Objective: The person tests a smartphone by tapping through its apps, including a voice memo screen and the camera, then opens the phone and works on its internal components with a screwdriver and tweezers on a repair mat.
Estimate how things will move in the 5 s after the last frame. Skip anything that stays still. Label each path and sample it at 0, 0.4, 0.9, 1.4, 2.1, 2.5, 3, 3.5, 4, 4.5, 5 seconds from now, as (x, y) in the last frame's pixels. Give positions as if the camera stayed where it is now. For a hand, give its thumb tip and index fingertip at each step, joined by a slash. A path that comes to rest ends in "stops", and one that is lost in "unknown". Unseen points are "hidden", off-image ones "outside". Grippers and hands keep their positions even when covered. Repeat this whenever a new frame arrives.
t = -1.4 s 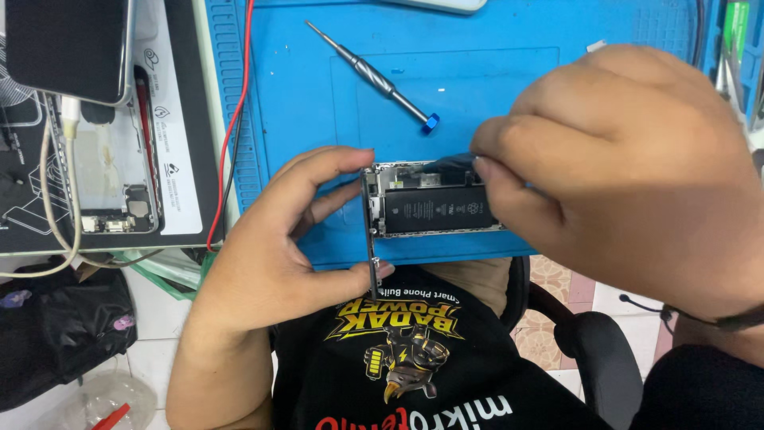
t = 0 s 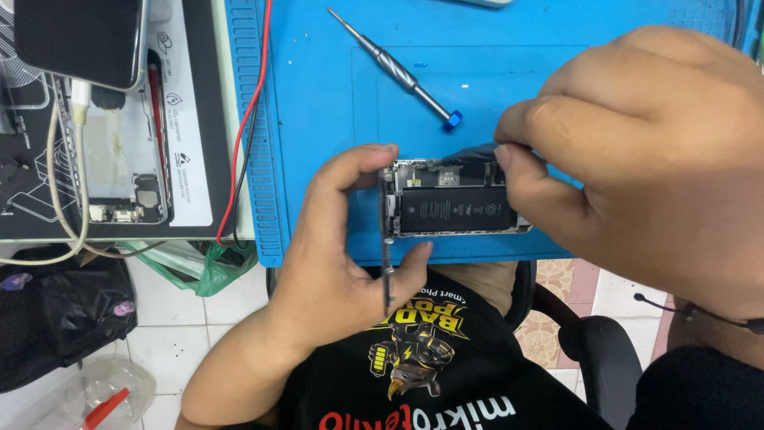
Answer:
opened smartphone with hinged screen: (439, 203) (439, 204) (449, 201) (453, 198) (446, 197) (433, 198) (427, 198) (415, 201) (428, 201) (446, 202) (449, 203)
dark gray precision screwdriver: (475, 155) (479, 155) (484, 149) (528, 138) (543, 83) (448, 95) (447, 84) (445, 79) (446, 81) (507, 67) (521, 148)
left hand: (422, 249)/(375, 159) (399, 198)/(364, 159) (400, 187)/(376, 151) (408, 193)/(378, 153) (412, 207)/(378, 153) (404, 213)/(377, 154) (403, 207)/(377, 155) (406, 198)/(379, 148) (425, 193)/(383, 155) (428, 188)/(389, 156) (424, 188)/(390, 157)
right hand: (525, 153)/(521, 137) (523, 150)/(519, 134) (523, 147)/(516, 125) (570, 132)/(568, 110) (524, 160)/(534, 142) (431, 174)/(479, 119) (414, 176)/(465, 101) (415, 181)/(466, 84) (414, 178)/(468, 79) (504, 128)/(529, 89) (563, 161)/(567, 131)

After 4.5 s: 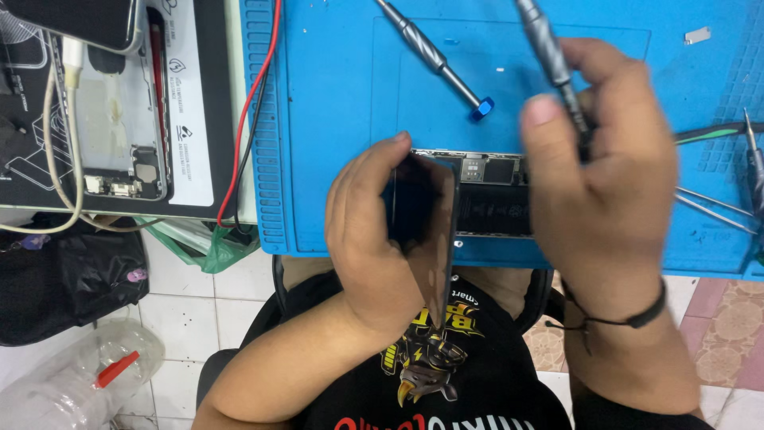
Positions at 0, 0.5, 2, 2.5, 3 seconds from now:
dark gray precision screwdriver: (547, 50) (554, 147) (551, 182) (511, 234) (530, 202)
left hand: (443, 185)/(400, 147) (438, 184)/(402, 148) (412, 175)/(396, 151) (412, 173)/(395, 148) (429, 175)/(381, 139)
right hand: (536, 122)/(570, 78) (603, 166)/(612, 131) (555, 139)/(554, 129) (519, 190)/(475, 170) (553, 155)/(523, 143)

